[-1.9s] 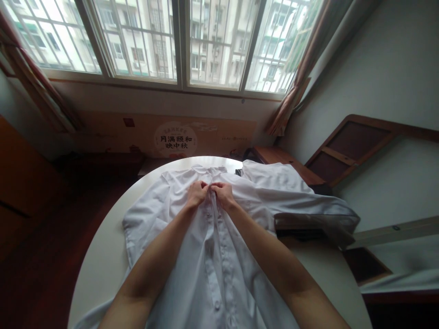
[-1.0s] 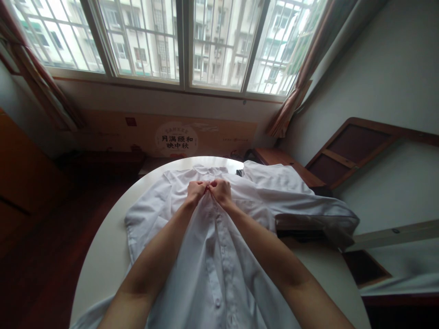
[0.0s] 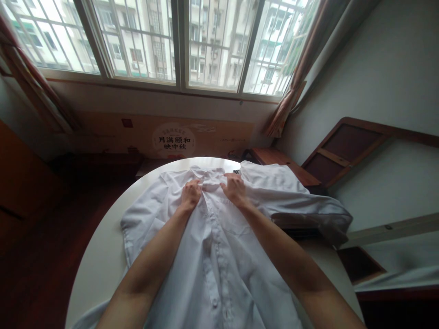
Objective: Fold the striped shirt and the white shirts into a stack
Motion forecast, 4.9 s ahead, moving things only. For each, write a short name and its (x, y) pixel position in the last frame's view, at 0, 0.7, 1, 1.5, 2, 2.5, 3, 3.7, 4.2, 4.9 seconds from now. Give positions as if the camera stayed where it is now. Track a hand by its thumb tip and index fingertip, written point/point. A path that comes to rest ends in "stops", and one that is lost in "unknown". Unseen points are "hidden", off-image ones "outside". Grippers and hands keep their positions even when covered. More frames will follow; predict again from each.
white long-sleeved button-up shirt: (213, 228) (215, 231) (215, 236) stops
left hand: (200, 187)/(201, 183) (199, 185)/(196, 173) (208, 207)/(209, 204) (205, 208)/(205, 207) (208, 206)/(206, 207) (208, 207)/(207, 207) (207, 202)/(206, 204) (208, 203)/(206, 205) (207, 204)/(207, 206) (208, 203)/(209, 207)
right hand: (221, 183)/(223, 176) (244, 170)/(238, 167) (213, 207)/(213, 203) (211, 208)/(214, 206) (217, 203)/(217, 206) (217, 209)/(218, 209) (215, 206)/(214, 205) (212, 205)/(208, 204) (211, 205)/(211, 206) (208, 204)/(208, 205)

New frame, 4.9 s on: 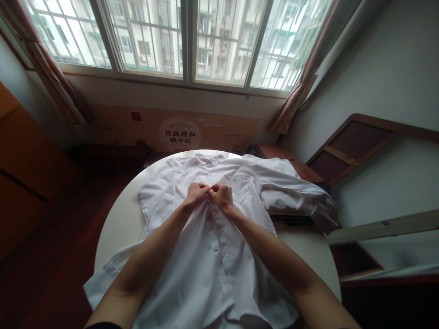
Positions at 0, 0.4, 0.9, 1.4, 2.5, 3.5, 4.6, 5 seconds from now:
white long-sleeved button-up shirt: (214, 219) (215, 220) (215, 220) (216, 227) (212, 218) (207, 213) stops
left hand: (209, 189)/(210, 192) (208, 187)/(210, 189) (207, 189)/(207, 186) (209, 293)/(202, 289) (206, 221)/(208, 202) (206, 207)/(205, 201) (203, 207)/(203, 208) (205, 205)/(204, 206)
right hand: (209, 189)/(209, 191) (211, 188)/(210, 190) (214, 199)/(214, 196) (235, 307)/(232, 302) (220, 206)/(223, 193) (211, 206)/(212, 201) (207, 199)/(209, 198) (213, 205)/(214, 207)

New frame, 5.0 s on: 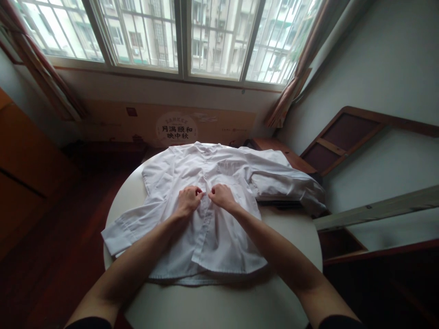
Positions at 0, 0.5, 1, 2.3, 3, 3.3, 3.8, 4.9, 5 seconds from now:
left hand: (203, 193)/(202, 194) (204, 191)/(204, 192) (205, 192)/(204, 194) (203, 188)/(205, 191) (205, 190)/(205, 196) (203, 190)/(205, 193) (202, 192)/(203, 191) (204, 255)/(195, 258) (207, 242)/(200, 243)
right hand: (210, 193)/(212, 195) (207, 192)/(206, 191) (208, 192)/(207, 192) (206, 191)/(205, 193) (206, 193)/(206, 196) (206, 193)/(205, 195) (208, 209)/(208, 201) (218, 240)/(223, 237) (211, 232)/(215, 228)

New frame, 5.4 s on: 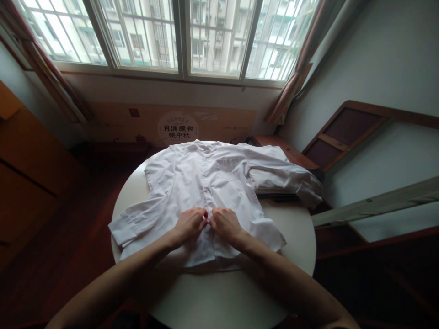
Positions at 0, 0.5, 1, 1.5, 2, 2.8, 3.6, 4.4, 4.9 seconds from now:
left hand: (206, 220)/(206, 219) (208, 220)/(207, 221) (209, 216)/(208, 221) (209, 215)/(208, 220) (211, 215)/(208, 220) (210, 211)/(207, 218) (206, 212)/(206, 219) (186, 245)/(192, 246) (155, 189)/(152, 182)
right hand: (213, 218)/(213, 218) (215, 214)/(214, 215) (212, 216)/(210, 218) (211, 216)/(208, 216) (213, 214)/(208, 215) (211, 217)/(209, 222) (212, 213)/(210, 218) (249, 245)/(238, 240) (239, 255)/(230, 236)

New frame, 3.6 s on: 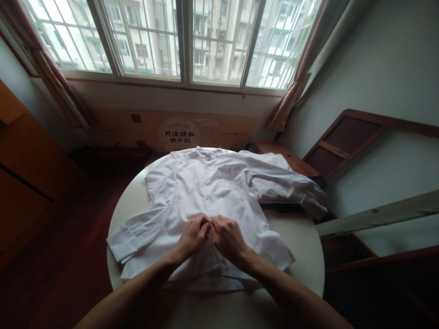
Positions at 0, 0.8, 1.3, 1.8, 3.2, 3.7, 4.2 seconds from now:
left hand: (208, 224)/(208, 232) (187, 261)/(193, 261) (155, 198)/(152, 191) (153, 183)/(147, 187) (160, 169)/(162, 170) (164, 161)/(165, 165) (170, 161)/(167, 154)
right hand: (214, 225)/(212, 230) (253, 261)/(242, 255) (244, 273)/(234, 251) (151, 255)/(145, 222) (213, 260)/(207, 265) (211, 268)/(206, 268) unknown

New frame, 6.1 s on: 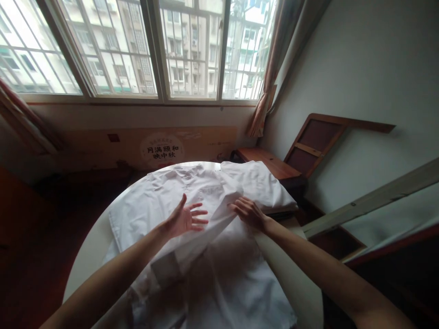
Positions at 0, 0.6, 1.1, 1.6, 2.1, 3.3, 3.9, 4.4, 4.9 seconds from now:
left hand: (186, 194)/(204, 205) (221, 311)/(217, 262) (220, 277)/(217, 285) (165, 324)/(177, 311) (123, 321)/(125, 327) (171, 321)/(166, 325) (189, 271)/(190, 257) (167, 233)/(165, 214) (243, 217)/(240, 189)
right hand: (236, 208)/(230, 211) (240, 192)/(236, 196) (244, 192)/(242, 196) (228, 209)/(221, 192) (243, 185)/(238, 184) (234, 183)/(235, 182) (218, 191)/(218, 184) (238, 176)/(239, 168) (224, 219)/(219, 216)

